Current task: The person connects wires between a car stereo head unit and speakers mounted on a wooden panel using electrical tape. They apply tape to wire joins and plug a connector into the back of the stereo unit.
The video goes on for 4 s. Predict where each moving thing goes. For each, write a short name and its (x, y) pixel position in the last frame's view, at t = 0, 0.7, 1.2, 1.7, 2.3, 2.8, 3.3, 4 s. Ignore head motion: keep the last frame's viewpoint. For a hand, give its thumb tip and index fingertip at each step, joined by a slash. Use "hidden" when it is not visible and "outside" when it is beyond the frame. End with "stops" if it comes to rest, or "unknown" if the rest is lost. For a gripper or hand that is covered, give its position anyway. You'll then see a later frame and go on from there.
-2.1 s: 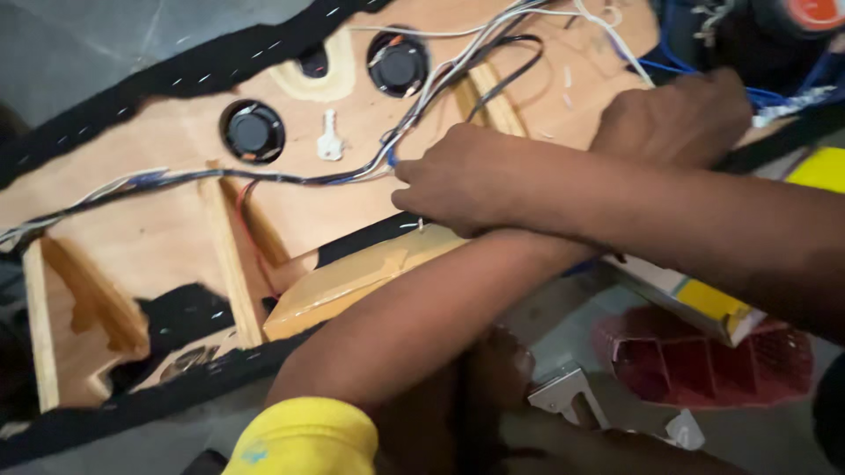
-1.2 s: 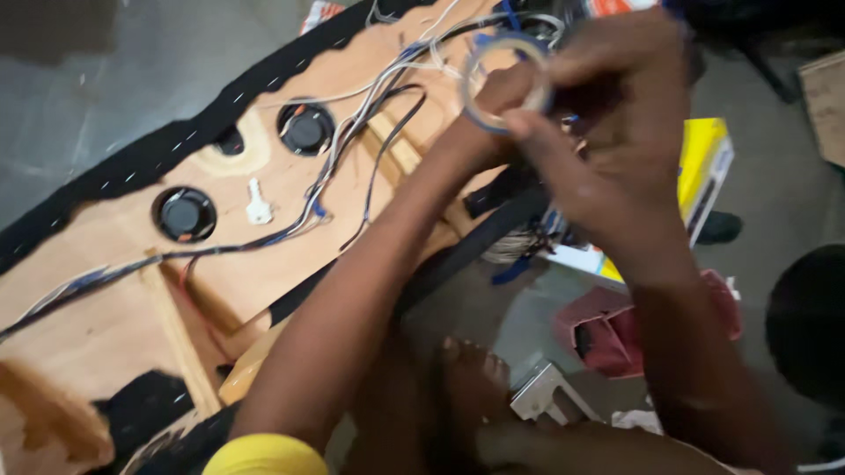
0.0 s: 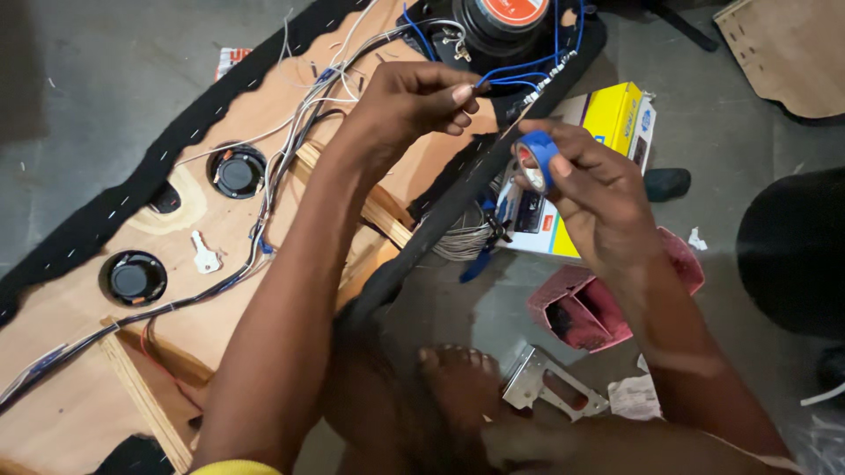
blue electrical tape roll: (536, 161) (483, 84) (460, 87) (471, 37) (467, 65) (473, 95) (476, 95) (434, 60)
short blue wire: (508, 82) (504, 52) (502, 58) (487, 50) (506, 77) (509, 80) (512, 58) (545, 56)
left hand: (470, 89)/(478, 86) (439, 45)/(469, 70) (444, 65)/(448, 70) (461, 76)/(428, 50) (459, 92)/(465, 60) (442, 77)/(462, 50) (467, 72)/(468, 67) (425, 82)/(423, 57)
right hand: (562, 160)/(543, 159) (491, 97)/(475, 77) (460, 95)/(464, 122) (480, 70)/(490, 58) (466, 116)/(483, 40) (502, 99)/(506, 66) (482, 96)/(490, 92) (493, 89)/(475, 88)

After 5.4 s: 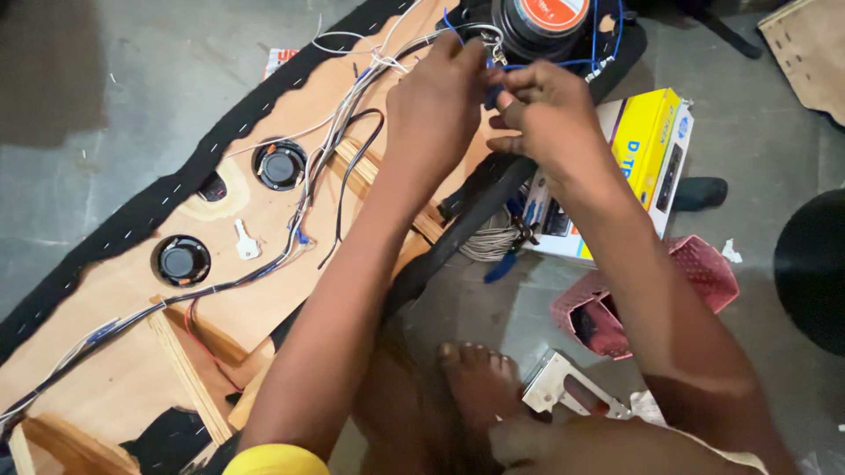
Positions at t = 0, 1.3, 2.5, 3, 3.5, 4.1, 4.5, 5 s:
blue electrical tape roll: (492, 90) (481, 103) (476, 94) (486, 121) (490, 124) (492, 111) (496, 90) (477, 62)
short blue wire: (535, 66) (503, 83) (513, 75) (508, 82) (516, 87) (519, 87) (570, 71) (518, 85)
left hand: (486, 74)/(476, 64) (482, 107)/(473, 120) (460, 91)/(471, 85) (463, 91)/(469, 83) (459, 105)/(468, 107) (486, 95)/(475, 84) (487, 84)/(469, 57) (474, 92)/(475, 77)
right hand: (500, 96)/(497, 86) (517, 44)/(525, 30) (486, 107)/(498, 100) (500, 121)/(520, 105) (511, 129)/(527, 109) (499, 115)/(519, 109) (501, 96)/(517, 77) (474, 107)/(492, 61)

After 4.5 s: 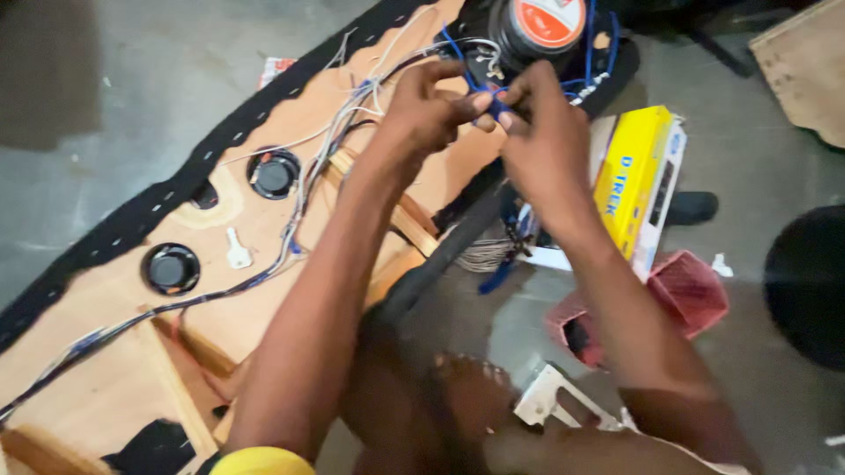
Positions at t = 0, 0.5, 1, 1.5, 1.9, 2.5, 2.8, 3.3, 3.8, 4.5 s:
blue electrical tape roll: (496, 106) (477, 78) (500, 128) (484, 131) (479, 133) (480, 108) (498, 69) (471, 115) (479, 113) (502, 126)
short blue wire: (570, 87) (493, 105) (479, 113) (477, 115) (490, 112) (493, 93) (492, 108) (532, 101) (513, 102) (534, 168)
left hand: (487, 99)/(470, 72) (474, 107)/(475, 92) (450, 120)/(464, 100) (466, 100)/(459, 95) (469, 95)/(450, 95) (469, 77)/(464, 115) (487, 110)/(469, 122) (450, 92)/(450, 89) (479, 85)/(454, 92) (500, 61)/(487, 54)
right hand: (501, 111)/(517, 93) (474, 123)/(492, 78) (491, 128)/(510, 127) (489, 133)/(500, 145) (486, 129)/(494, 151) (480, 116)/(488, 124) (492, 103)/(532, 60) (484, 112)/(494, 124) (477, 105)/(476, 122) (511, 70)/(500, 100)

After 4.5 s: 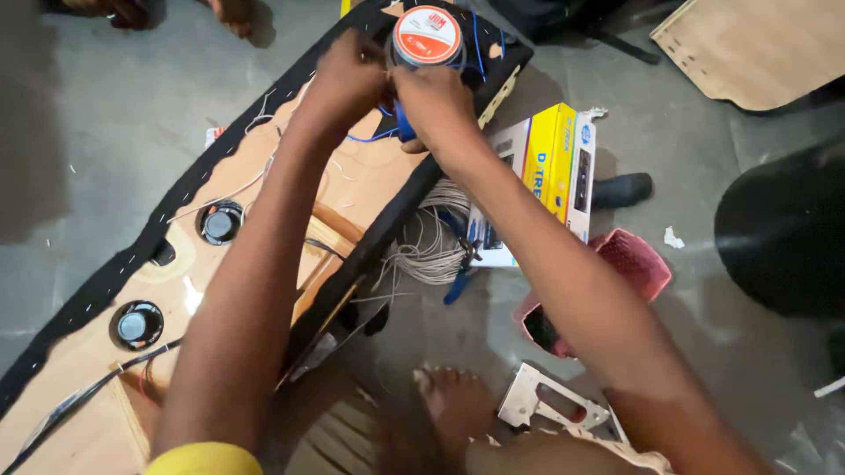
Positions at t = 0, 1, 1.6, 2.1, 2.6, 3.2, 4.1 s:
blue electrical tape roll: (404, 121) (441, 362) (443, 337) (437, 339) (451, 300) (359, 101) (336, 68)
short blue wire: (372, 136) (432, 117) (398, 86) (356, 133) stops
blue speaker wire: (409, 86) (409, 86) (409, 86) (409, 86) (387, 85) (396, 92) (428, 88)
left hand: (395, 65)/(384, 61) (405, 139)/(396, 138) (383, 130)/(387, 123) (418, 133)/(414, 82) (328, 83)/(325, 87) (303, 34)/(352, 88) (346, 98)/(328, 71)
right hand: (396, 69)/(400, 99) (422, 336)/(426, 354) (426, 314)/(430, 331) (421, 317)/(421, 336) (444, 275)/(425, 276) (356, 103)/(344, 105) (353, 84)/(370, 64)

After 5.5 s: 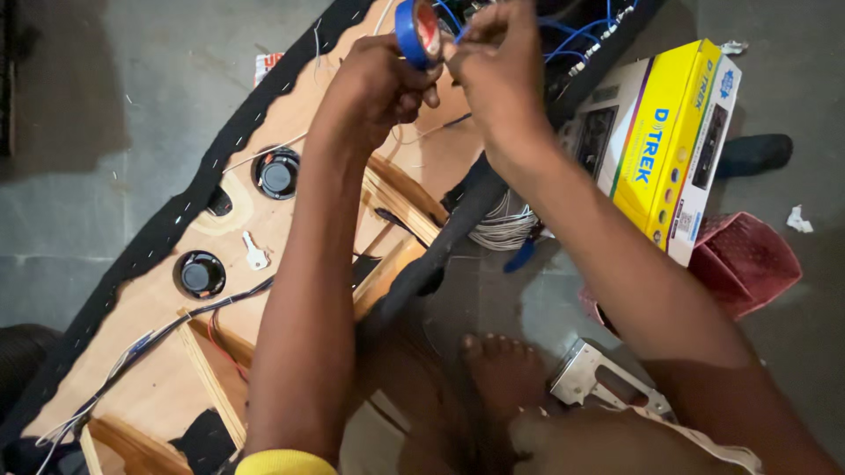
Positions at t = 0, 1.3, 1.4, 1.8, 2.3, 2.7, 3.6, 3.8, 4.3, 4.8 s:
blue electrical tape roll: (419, 34) (429, 76) (429, 79) outside (429, 19) (441, 94) (434, 74) (438, 71) (448, 34) (445, 20)
blue speaker wire: (561, 53) (473, 48) (475, 51) (463, 49) (508, 4) (471, 47) (484, 46) (489, 46) (504, 38) (586, 45)
left hand: (432, 74)/(437, 60) (409, 30)/(403, 64) (406, 40)/(403, 73) (450, 55)/(425, 72) (435, 50)/outside (402, 48)/(420, 28) (422, 18)/(402, 5) (421, 9)/outside (451, 74)/(426, 52) (434, 53)/(423, 46)
right hand: (451, 49)/(473, 19) (435, 78)/(442, 101) (430, 84)/(434, 97) (462, 59)/(503, 43) (449, 82)/(440, 44) (432, 56)/(451, 107) (437, 74)/(437, 100) (442, 78)/(438, 94) (448, 70)/(446, 68) (491, 28)/(485, 8)

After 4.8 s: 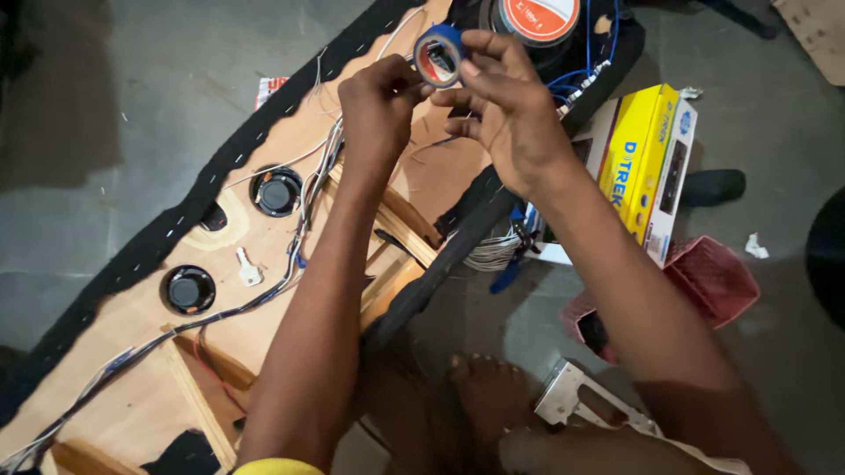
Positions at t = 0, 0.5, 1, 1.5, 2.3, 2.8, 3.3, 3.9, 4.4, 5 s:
blue electrical tape roll: (440, 57) (436, 119) (442, 118) (450, 102) (451, 70) (429, 69) (443, 96) (477, 91) hidden hidden
blue speaker wire: (562, 84) (471, 92) (483, 94) (483, 84) (494, 88) (547, 93) (491, 88) (547, 111) (525, 115) (492, 85)
left hand: (425, 85)/(416, 78) (407, 96)/(416, 83) (430, 91)/(414, 77) (423, 73)/(402, 59) (456, 99)/(432, 57) (411, 91)/(409, 32) (410, 90)/(412, 52) (500, 3)/(479, 5) (484, 73)/(462, 90) (451, 87)/(438, 56)
right hand: (481, 66)/(475, 48) (444, 113)/(454, 126) (446, 115)/(456, 127) (458, 103)/(457, 112) (480, 91)/(498, 43) (463, 84)/(473, 51) (442, 103)/(443, 106) (469, 94)/(464, 72) (501, 284)/(501, 276) (478, 317)/(484, 302)

